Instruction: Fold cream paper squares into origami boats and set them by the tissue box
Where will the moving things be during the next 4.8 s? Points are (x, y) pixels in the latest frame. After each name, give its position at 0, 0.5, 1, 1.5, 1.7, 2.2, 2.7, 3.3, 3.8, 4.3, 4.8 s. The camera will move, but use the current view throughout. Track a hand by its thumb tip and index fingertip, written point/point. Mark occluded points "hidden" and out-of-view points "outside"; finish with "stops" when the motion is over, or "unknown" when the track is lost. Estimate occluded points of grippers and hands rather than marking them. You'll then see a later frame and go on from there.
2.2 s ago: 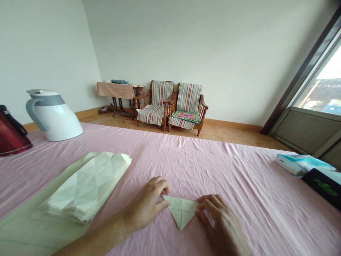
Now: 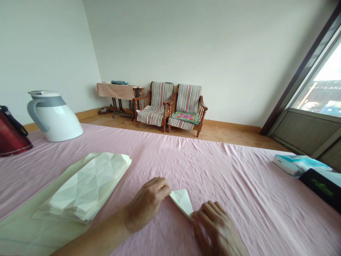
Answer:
folded cream origami paper: (183, 201) (182, 193) (188, 201) (189, 206) (188, 206) (188, 207) (186, 206) (188, 204) (189, 202) (191, 203) (188, 206)
left hand: (165, 191)/(169, 201) (174, 180)/(181, 187) (186, 188)/(181, 182) (182, 198)/(185, 189) (177, 199)/(183, 194) (178, 201)/(194, 199) (182, 204)/(192, 203) (179, 210)/(189, 219) (178, 212)/(189, 224) (182, 213)/(189, 222) (181, 221)/(186, 226)
right hand: (197, 217)/(192, 222) (186, 203)/(183, 196) (186, 195)/(186, 196) (196, 197)/(192, 189) (198, 201)/(192, 189) (202, 207)/(188, 201) (198, 216)/(189, 213) (199, 219)/(185, 218) (196, 221)/(181, 219) (201, 231)/(189, 236) (196, 206)/(186, 193)

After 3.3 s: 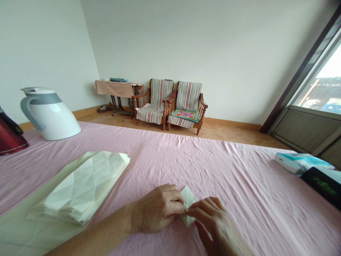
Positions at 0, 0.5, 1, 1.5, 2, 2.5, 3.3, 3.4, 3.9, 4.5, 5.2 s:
left hand: (178, 211)/(189, 220) (178, 212)/(189, 225) (181, 214)/(189, 222) (181, 222)/(185, 227) (180, 216)/(188, 223) (183, 210)/(187, 211) (178, 199)/(176, 205) (178, 198)/(175, 203) (177, 199)/(174, 201) (181, 197)/(188, 201) (182, 198)/(188, 201)
right hand: (199, 219)/(185, 218) (196, 222)/(180, 219) (200, 232)/(189, 237) (196, 206)/(185, 193) (198, 202)/(190, 188) (195, 217)/(187, 208) (196, 199)/(197, 207) (196, 198)/(197, 206) (195, 197)/(197, 204) (197, 197)/(197, 204) (201, 199)/(194, 194)

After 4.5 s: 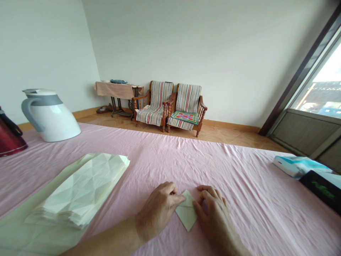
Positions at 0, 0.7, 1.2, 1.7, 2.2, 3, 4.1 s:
folded cream origami paper: (187, 210) (188, 210) (183, 207) (187, 209) (187, 208) (191, 200) (187, 206)
left hand: (182, 200)/(188, 204) (182, 201)/(188, 204) (181, 201)/(185, 206) (177, 202)/(173, 203) (177, 203)/(174, 205) (186, 210)/(186, 204) (175, 212)/(177, 216)
right hand: (197, 200)/(197, 207) (201, 202)/(194, 197) (189, 214)/(184, 202) (197, 215)/(193, 210) (199, 213)/(193, 210) (206, 211)/(194, 206) (200, 215)/(191, 218)

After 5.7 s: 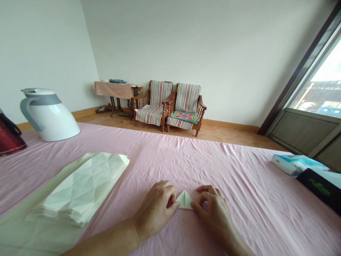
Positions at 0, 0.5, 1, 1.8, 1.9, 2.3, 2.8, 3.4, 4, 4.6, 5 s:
folded cream origami paper: (185, 201) (186, 201) (187, 202) (186, 200) (187, 200) (189, 201) (187, 199) (184, 201) (182, 197) (185, 191) (184, 189)
left hand: (176, 204)/(173, 206) (179, 203)/(182, 206) (183, 202)/(188, 208) (181, 211)/(184, 210) (181, 213)/(184, 210) (180, 212)/(184, 210) (177, 216)/(181, 213) (172, 215)/(170, 222) (175, 202)/(176, 204) (175, 201)/(182, 196) (181, 199)/(184, 191)
right hand: (196, 201)/(197, 210) (197, 201)/(198, 210) (202, 210)/(192, 207) (202, 221)/(190, 213) (204, 222)/(192, 212) (210, 220)/(196, 212) (202, 221)/(188, 216) (204, 220)/(193, 220) (192, 205)/(188, 207) (195, 198)/(189, 200) (192, 196)/(188, 201)

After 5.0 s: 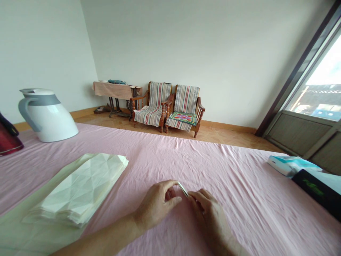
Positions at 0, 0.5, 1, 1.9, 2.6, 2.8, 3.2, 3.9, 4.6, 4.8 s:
folded cream origami paper: (183, 190) (183, 183) (185, 184) (188, 192) (186, 197) (186, 197) (186, 195) (189, 195) (186, 195) (186, 195)
left hand: (180, 200)/(183, 192) (186, 187)/(185, 186) (185, 187)/(186, 187) (186, 192)/(185, 188) (181, 199)/(188, 199) (185, 200)/(188, 203) (186, 200)/(186, 205) (186, 203)/(191, 204) (186, 208)/(184, 213) (186, 208)/(184, 212)
right hand: (191, 197)/(186, 202) (187, 192)/(182, 193) (188, 192)/(183, 192) (190, 190)/(187, 192) (194, 197)/(185, 197) (193, 201)/(184, 201) (190, 206)/(184, 207) (192, 219)/(184, 220) (196, 207)/(181, 197) (194, 205)/(182, 195)

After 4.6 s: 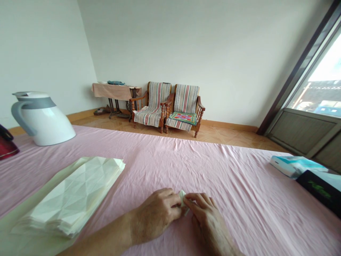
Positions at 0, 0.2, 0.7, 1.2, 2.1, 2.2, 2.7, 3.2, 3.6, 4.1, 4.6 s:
folded cream origami paper: (183, 200) (183, 200) (184, 198) (184, 200) (180, 205) (179, 203) (179, 202) (179, 199) stops
left hand: (184, 215)/(182, 220) (184, 215)/(181, 219) (184, 214)/(183, 218) (184, 218)/(184, 220) (180, 196)/(182, 199) (180, 196)/(183, 198) (178, 196)/(181, 201) (173, 189)/(174, 193) (172, 192)/(175, 192) (175, 193)/(176, 197) (172, 193)/(175, 196)
right hand: (194, 213)/(179, 202) (193, 211)/(180, 201) (190, 201)/(182, 195) (186, 197)/(185, 195) (184, 196)/(183, 204) (184, 197)/(182, 203) (182, 199)/(179, 205) (188, 196)/(185, 202) (187, 200)/(185, 201) (187, 200)/(183, 205) (187, 198)/(184, 204)

